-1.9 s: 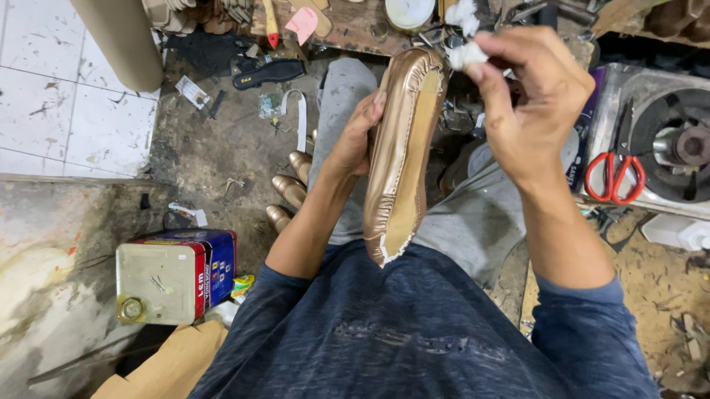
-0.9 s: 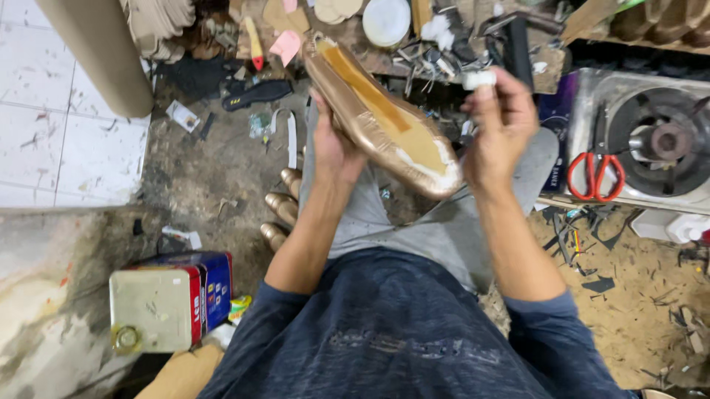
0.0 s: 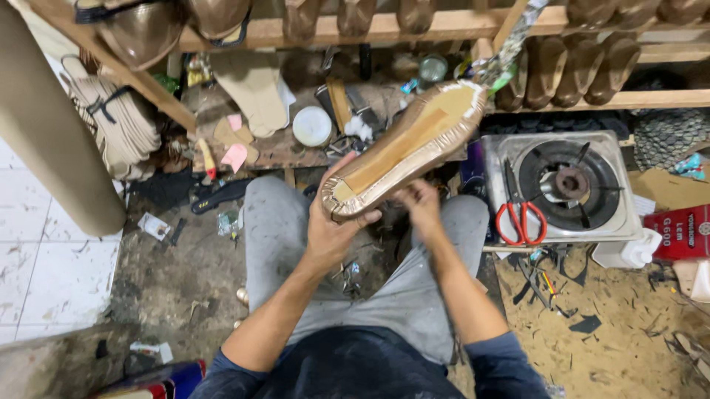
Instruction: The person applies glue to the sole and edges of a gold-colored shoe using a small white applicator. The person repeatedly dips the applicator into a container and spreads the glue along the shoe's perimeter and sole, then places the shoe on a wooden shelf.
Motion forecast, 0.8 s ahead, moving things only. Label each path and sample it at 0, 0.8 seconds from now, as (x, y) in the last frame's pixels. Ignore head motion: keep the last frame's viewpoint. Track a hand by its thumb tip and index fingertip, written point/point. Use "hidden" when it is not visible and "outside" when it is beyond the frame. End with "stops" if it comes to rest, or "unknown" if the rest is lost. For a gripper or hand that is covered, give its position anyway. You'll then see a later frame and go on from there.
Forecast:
gold shoe with brown strip on sole: (405, 150) (483, 0)
small white glue applicator: (405, 168) (380, 190)
left hand: (379, 217)/(352, 157) (456, 63)/outside
right hand: (391, 186)/(394, 179) (375, 185)/(377, 176)

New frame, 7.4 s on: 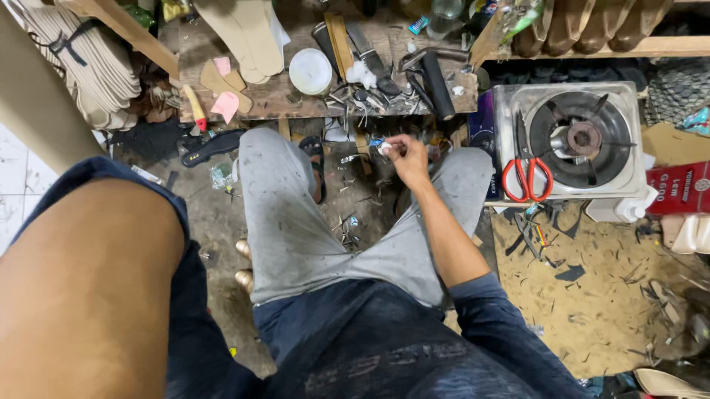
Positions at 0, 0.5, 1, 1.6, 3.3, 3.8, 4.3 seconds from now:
right hand: (381, 144)/(383, 134) (381, 145)/(384, 136) (379, 143)/(382, 132) (383, 134)/(386, 126) (378, 138)/(378, 125) (378, 131)/(382, 113) (375, 123)/(380, 107)

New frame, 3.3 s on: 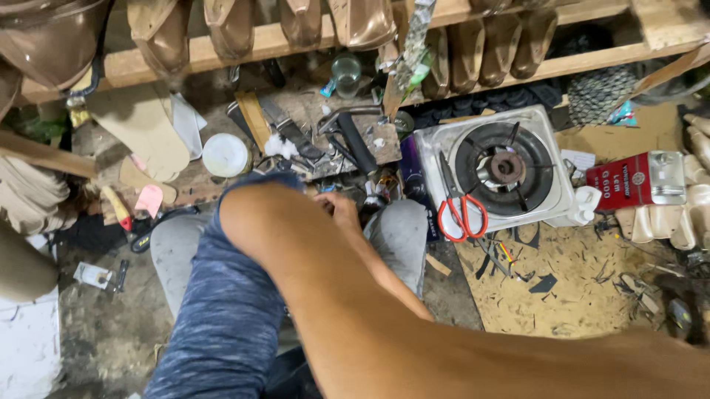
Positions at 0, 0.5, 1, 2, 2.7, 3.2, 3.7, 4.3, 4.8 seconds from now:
gold shoe with plain tan sole: hidden hidden hidden (209, 229) (191, 232) (220, 296) (187, 294) (197, 274) (176, 265)
small white glue applicator: hidden hidden hidden (303, 164) (257, 145) hidden hidden (238, 149) (201, 208)
right hand: (309, 201)/(307, 188) (304, 198)/(305, 179) (298, 191)/(300, 174) (305, 167)/(306, 154) (256, 144)/(257, 134) unknown

